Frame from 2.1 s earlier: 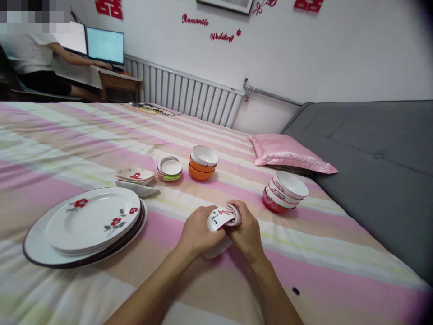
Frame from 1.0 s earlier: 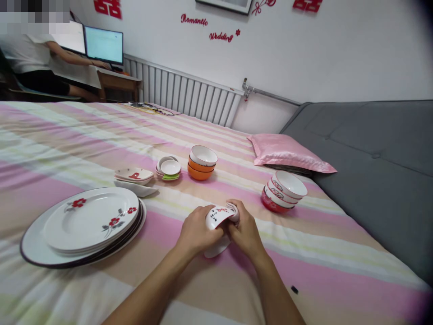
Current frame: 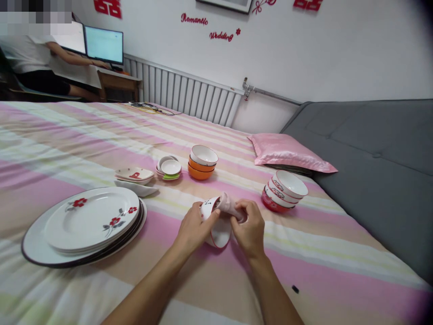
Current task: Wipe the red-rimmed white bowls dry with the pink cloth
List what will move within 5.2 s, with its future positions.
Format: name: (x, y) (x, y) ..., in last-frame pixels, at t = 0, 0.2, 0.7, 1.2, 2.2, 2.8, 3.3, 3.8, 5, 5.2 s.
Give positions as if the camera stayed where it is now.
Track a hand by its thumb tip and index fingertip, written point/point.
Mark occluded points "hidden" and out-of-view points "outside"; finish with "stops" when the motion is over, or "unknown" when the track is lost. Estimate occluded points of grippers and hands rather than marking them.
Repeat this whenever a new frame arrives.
white bowl with red base: (216, 223) (215, 222) (215, 220) (217, 220) (219, 224) (220, 224) (218, 225) (219, 229) (221, 228) (226, 229)
pink cloth: (229, 207) (225, 207) (224, 207) hidden hidden (254, 210) (230, 214) (233, 216) (225, 218) (229, 224)
left hand: (217, 210)/(207, 205) (220, 212)/(209, 204) (218, 226)/(215, 209) (221, 228)/(216, 210) (234, 241)/(218, 205) (230, 233)/(214, 203) (233, 244)/(221, 209) (229, 243)/(223, 213) unknown
right hand: (238, 215)/(236, 210) (232, 217)/(225, 212) (227, 218)/(218, 203) (227, 229)/(214, 216) unknown

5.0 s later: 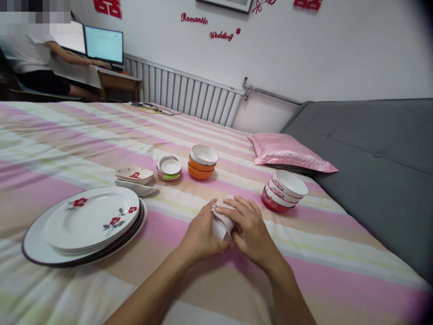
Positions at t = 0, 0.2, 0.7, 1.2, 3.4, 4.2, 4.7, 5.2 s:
white bowl with red base: (221, 227) (225, 228) (237, 227) (236, 235) outside outside outside (234, 324)
pink cloth: (225, 218) (229, 224) (251, 213) (261, 229) outside outside (283, 316) (303, 294)
right hand: (240, 231)/(215, 211) (234, 223)/(216, 210) (248, 221)/(240, 206) (252, 234)/(253, 216) (299, 324)/(278, 300) (309, 322)/(289, 304) (300, 305)/(284, 290) (308, 288)/(295, 266)

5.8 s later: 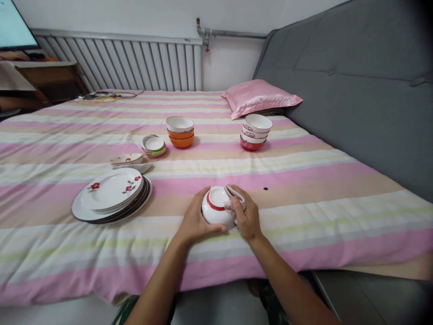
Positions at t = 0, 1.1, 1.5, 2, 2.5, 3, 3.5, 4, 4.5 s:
pink cloth: (235, 197) (232, 190) (230, 189) (222, 197) (222, 195) (224, 196) (233, 198) (213, 196) (211, 204)
right hand: (234, 198)/(229, 186) (230, 185)/(223, 182) (225, 190)/(221, 183) (222, 205)/(213, 199) (221, 199)/(213, 195) (225, 194)/(218, 191) (234, 193)/(227, 201) (209, 201)/(207, 189) (210, 210)/(204, 206)

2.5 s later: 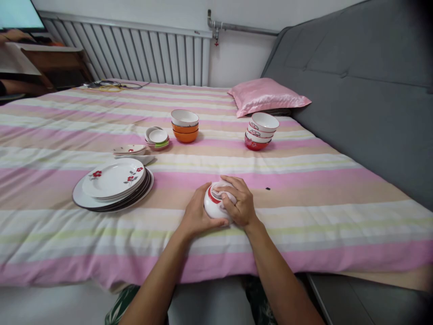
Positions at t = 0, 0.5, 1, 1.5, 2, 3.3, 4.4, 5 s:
pink cloth: (225, 190) (226, 192) (235, 194) (216, 191) (213, 199) (245, 186) (232, 185) (234, 184)
left hand: (228, 221)/(211, 184) (228, 221)/(211, 184) (228, 223)/(211, 185) (228, 221)/(214, 187) (223, 218)/(214, 186) (227, 222)/(211, 183) (227, 222)/(211, 183) (213, 198)/(202, 182)
right hand: (223, 195)/(215, 190) (228, 190)/(220, 187) (238, 189)/(230, 197) (212, 196)/(210, 183) (212, 205)/(206, 200) (258, 176)/(240, 172) (228, 187)/(224, 178) (230, 188)/(225, 177)

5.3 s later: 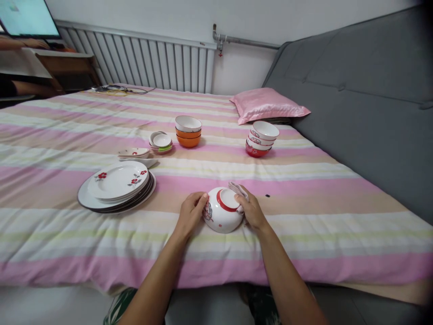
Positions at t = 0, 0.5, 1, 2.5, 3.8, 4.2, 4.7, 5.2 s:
white bowl with red base: (223, 209) (226, 208) (230, 193) (230, 212) (214, 219) (213, 214) (212, 209) (201, 209)
pink cloth: (238, 191) (245, 191) (255, 195) (234, 191) (220, 194) (230, 192) (226, 199) (218, 196)
left hand: (209, 195)/(211, 196) (222, 205)/(225, 199) (236, 214)/(233, 210) (235, 242)/(232, 238) (207, 242)/(212, 238) (202, 235)/(210, 226) (211, 200)/(203, 198) (189, 195)/(185, 207)
right hand: (235, 194)/(230, 183) (241, 194)/(237, 182) (259, 188)/(251, 182) (244, 187)/(226, 181) (221, 192)/(212, 190) (235, 185)/(222, 189) (233, 187)/(221, 193) (226, 189)/(212, 191)

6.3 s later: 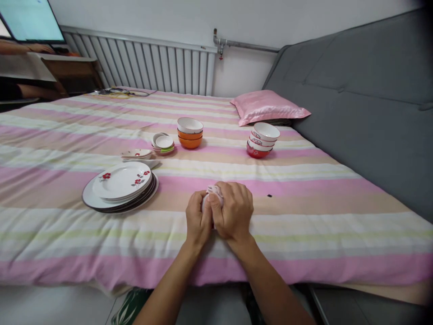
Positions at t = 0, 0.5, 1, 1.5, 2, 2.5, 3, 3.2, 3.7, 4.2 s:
white bowl with red base: (211, 206) (216, 206) (213, 205) (208, 205) (203, 206) (197, 209) (213, 209) (210, 204) (214, 200) (205, 197)
pink cloth: (214, 193) (229, 195) (229, 197) (215, 193) (215, 203) (215, 207) (229, 191) (220, 192) (225, 193) (223, 199)
left hand: (209, 196)/(212, 197) (200, 195)/(204, 203) (196, 193)/(198, 190) (210, 201)/(207, 187) (197, 198)/(195, 188) (179, 200)/(179, 198) (195, 198)/(205, 193) (207, 204)/(206, 186) (219, 212)/(211, 186) (210, 204)/(194, 182)
right hand: (212, 192)/(213, 188) (236, 185)/(224, 186) (237, 186)/(224, 189) (219, 190)/(211, 191) (221, 189)/(209, 190) (222, 190)/(210, 191) (222, 185)/(224, 189) (216, 186)/(219, 185) (236, 186)/(225, 179) (231, 188)/(221, 173)

